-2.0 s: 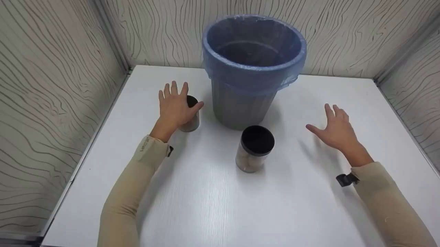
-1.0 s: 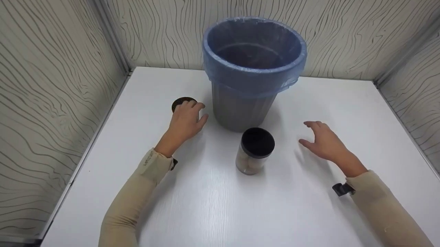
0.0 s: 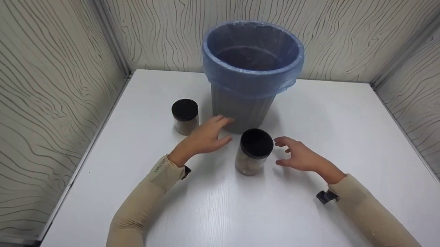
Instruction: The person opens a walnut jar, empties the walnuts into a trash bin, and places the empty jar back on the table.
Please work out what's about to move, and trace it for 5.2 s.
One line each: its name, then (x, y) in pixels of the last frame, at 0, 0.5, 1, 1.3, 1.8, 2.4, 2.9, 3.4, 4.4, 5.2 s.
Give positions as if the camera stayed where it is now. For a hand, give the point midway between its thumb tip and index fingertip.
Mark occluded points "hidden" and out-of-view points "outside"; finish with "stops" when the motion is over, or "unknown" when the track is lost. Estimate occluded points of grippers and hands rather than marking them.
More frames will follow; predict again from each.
clear jar of walnuts: (252, 157) (252, 157) (252, 157) (252, 157) (253, 158) (258, 153) (261, 150) (263, 152) (265, 148) (266, 147)
black round jar lid: (256, 143) (256, 143) (256, 143) (256, 143) (257, 143) (254, 138) (251, 135) (248, 139) (250, 134) (250, 132)
left hand: (238, 135) (252, 143) (260, 149) (264, 150) (266, 150) (262, 145) (260, 142) (257, 145) (264, 138) (263, 136)
right hand: (280, 157) (268, 163) (264, 168) (261, 167) (260, 164) (263, 160) (267, 158) (270, 162) (270, 160) (269, 156)

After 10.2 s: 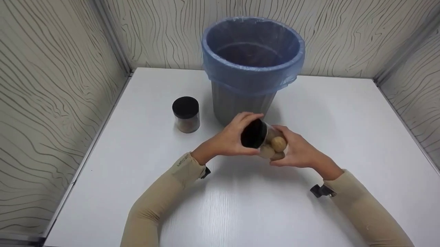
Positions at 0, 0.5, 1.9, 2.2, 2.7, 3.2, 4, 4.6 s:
clear jar of walnuts: (271, 143) (270, 141) (272, 142) (272, 141) (273, 139) (275, 137) stops
black round jar lid: (253, 134) (253, 132) (252, 133) (252, 130) (248, 130) (242, 130) (235, 134) (230, 138)
left hand: (267, 140) (268, 137) (267, 140) (266, 136) (263, 136) (256, 136) (248, 142) (242, 146)
right hand: (275, 151) (275, 150) (277, 152) (278, 151) (280, 149) (283, 148) (286, 148) (288, 148)

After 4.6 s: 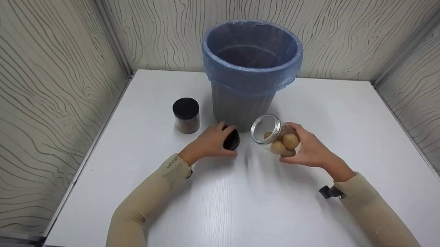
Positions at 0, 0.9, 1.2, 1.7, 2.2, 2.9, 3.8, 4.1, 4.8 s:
clear jar of walnuts: (276, 137) (276, 135) (276, 135) (277, 134) (278, 133) (279, 132) (281, 131) stops
black round jar lid: (230, 139) (223, 141) (221, 142) (217, 141) (216, 140) (214, 138) stops
left hand: (242, 147) (235, 150) (233, 150) (230, 149) (228, 147) (227, 144) (227, 120) (219, 96) (214, 60)
right hand: (287, 148) (287, 148) (287, 147) (288, 146) (288, 145) (289, 144) (291, 143) stops

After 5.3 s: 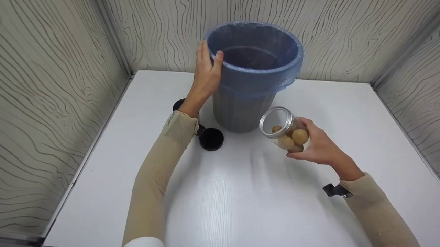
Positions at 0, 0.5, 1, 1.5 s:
clear jar of walnuts: (285, 130) (286, 128) (295, 117) (307, 104)
right hand: (295, 143) (297, 141) (305, 132) (317, 120)

